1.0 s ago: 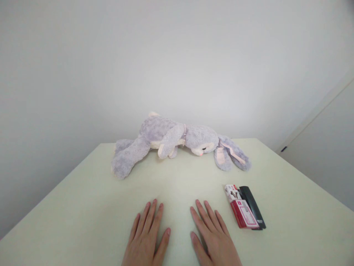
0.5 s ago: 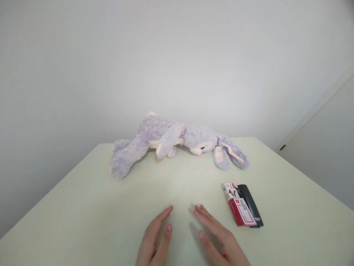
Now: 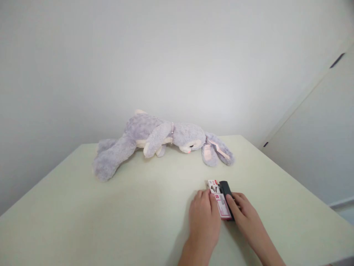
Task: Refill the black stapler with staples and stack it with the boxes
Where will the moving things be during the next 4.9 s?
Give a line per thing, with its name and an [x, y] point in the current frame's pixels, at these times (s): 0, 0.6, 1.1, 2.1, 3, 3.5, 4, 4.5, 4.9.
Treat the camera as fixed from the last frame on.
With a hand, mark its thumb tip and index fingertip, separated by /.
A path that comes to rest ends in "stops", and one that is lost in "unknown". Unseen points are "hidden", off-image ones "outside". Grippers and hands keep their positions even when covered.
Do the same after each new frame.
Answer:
black stapler: [227, 198] [184, 213] [190, 216] [187, 218] [174, 218] [188, 214] stops
staple box with red corner label: hidden hidden [149, 233] [149, 233] [149, 233] [164, 238] [176, 241] [186, 244] [186, 243]
red-bordered staple box: [222, 206] [162, 225] [142, 201] [142, 197] stops
small white staple remover box: [214, 187] [159, 201] [154, 197] stops
left hand: [211, 194]/[215, 193] [166, 219]/[158, 206] [141, 201]/[140, 193] [129, 233]/[136, 210] [161, 252]/[168, 227] [151, 248]/[160, 230] unknown
right hand: [228, 196]/[223, 194] [181, 212]/[183, 201] [188, 214]/[189, 204] [186, 216]/[187, 205] [162, 223]/[162, 216] [219, 197]/[211, 193] unknown

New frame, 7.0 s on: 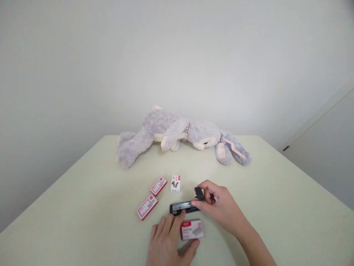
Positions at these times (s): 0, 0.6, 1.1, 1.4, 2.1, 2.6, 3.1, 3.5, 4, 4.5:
black stapler: [191, 203] [193, 201] [197, 199] [190, 180] [183, 203] [140, 204] [128, 200] stops
staple box with red corner label: [192, 230] [164, 220] [157, 211] [165, 219] hidden hidden [114, 212] stops
red-bordered staple box: [158, 185] [158, 185] [159, 186] [161, 194] [165, 189] [127, 191] [111, 191] stops
small white staple remover box: [175, 183] [175, 183] [175, 183] [175, 183] [174, 195] [134, 193] [119, 190] stops
left hand: [189, 239]/[185, 214] [166, 223]/[163, 212] [159, 208]/[161, 188] [169, 214]/[162, 197] [169, 211]/[171, 189] [130, 211]/[132, 191] [159, 215]/[161, 194] [180, 216]/[180, 194] stops
right hand: [193, 202]/[198, 196] [190, 205]/[190, 200] [196, 201]/[196, 197] [187, 174]/[190, 173] [183, 201]/[183, 202] [140, 206]/[141, 201] [185, 208]/[184, 193] [199, 215]/[197, 193] [199, 215]/[198, 193] unknown

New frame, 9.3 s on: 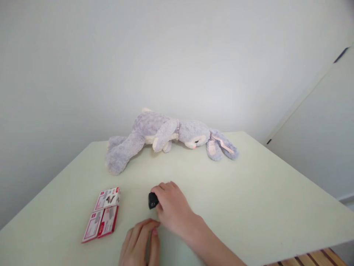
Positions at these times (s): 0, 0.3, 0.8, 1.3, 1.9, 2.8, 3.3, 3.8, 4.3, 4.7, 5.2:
black stapler: [156, 199] [176, 197] [188, 192] [188, 192] [188, 192] [207, 186] [211, 185] stops
staple box with red corner label: [108, 221] [108, 221] [108, 221] [150, 224] [118, 218] [177, 230] [186, 231] [207, 220] [207, 221] [207, 221] [213, 221]
red-bordered staple box: [93, 225] [93, 225] [93, 225] [131, 225] [96, 224] [93, 230] stops
strip of silver staples: hidden hidden hidden hidden hidden hidden hidden [190, 229] [188, 225] [212, 219] hidden
left hand: [156, 236]/[159, 223] [174, 229]/[175, 207] [146, 223]/[140, 203] [147, 236]/[135, 219] [114, 226]/[109, 212] [172, 240]/[177, 223] [186, 241]/[189, 224] [184, 237]/[187, 220] [184, 238]/[187, 220] [183, 237]/[186, 217] [179, 242]/[184, 226]
right hand: [161, 205]/[152, 198] [169, 203]/[171, 197] [225, 188]/[219, 183] [194, 228]/[189, 226] [197, 224]/[192, 227] [201, 201]/[200, 207] [190, 221]/[195, 232] [213, 216]/[211, 212] [194, 222]/[192, 227] [212, 218]/[210, 223] [219, 229]/[210, 217]

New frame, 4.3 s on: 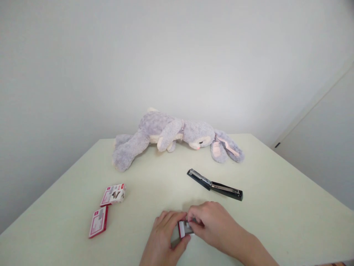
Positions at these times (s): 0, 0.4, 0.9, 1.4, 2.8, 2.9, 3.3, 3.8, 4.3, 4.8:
black stapler: [214, 185] [214, 185] [214, 185] [214, 185] [213, 183] [212, 183] [202, 201] stops
staple box with red corner label: [209, 221] [209, 221] [216, 222] [209, 224] [210, 224] [202, 224] stops
strip of silver staples: [189, 224] [213, 221] hidden hidden [206, 224] [206, 224] [201, 225] [185, 206] stops
left hand: [185, 236]/[189, 219] [184, 236]/[188, 216] [181, 240]/[185, 225] [190, 241]/[196, 225] [194, 183]/[197, 169] [192, 188]/[195, 175] [178, 211]/[180, 192] stops
right hand: [196, 222]/[193, 226] [214, 219]/[212, 224] [221, 231]/[212, 218] [213, 231]/[207, 220] [214, 237]/[207, 219] [212, 233]/[205, 215] [202, 228]/[195, 228] [187, 207]/[182, 209] [194, 208]/[192, 210] [223, 210]/[224, 211]

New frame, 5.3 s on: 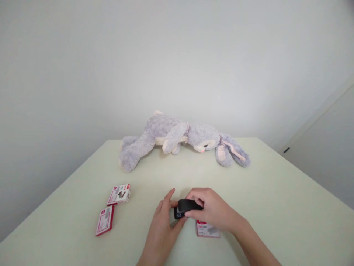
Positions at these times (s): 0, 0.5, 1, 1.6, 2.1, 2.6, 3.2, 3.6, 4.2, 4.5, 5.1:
black stapler: [189, 208] [208, 195] [197, 217] [192, 217] stops
staple box with red corner label: [208, 229] [194, 226] [183, 224] [182, 225] [182, 225] [182, 225] hidden hidden hidden hidden hidden
red-bordered staple box: [113, 195] [113, 195] [113, 195] [113, 195] [113, 195] [113, 195] [109, 210] [106, 221] [184, 224] stops
red-bordered staple box: [105, 220] [105, 220] [105, 220] [106, 218] [158, 227] [171, 221] [183, 224] [183, 224] hidden hidden hidden
small white staple remover box: [123, 194] [123, 194] [123, 194] [123, 194] [123, 194] [123, 194] [123, 194] [123, 194] [123, 194] [123, 194] [145, 194]
left hand: [181, 216]/[174, 190] [201, 253]/[231, 245] [177, 238]/[180, 201] [112, 223]/[107, 208] [156, 238]/[162, 217] [170, 234]/[173, 210] [137, 197]/[140, 182] [113, 226]/[115, 207] [184, 238]/[188, 204] [195, 255]/[185, 199] [144, 203]/[144, 186]
right hand: [189, 215]/[190, 209] [202, 189]/[201, 180] [194, 204]/[193, 192] [195, 201]/[193, 192] [194, 202]/[191, 196] [194, 202]/[191, 197] stops

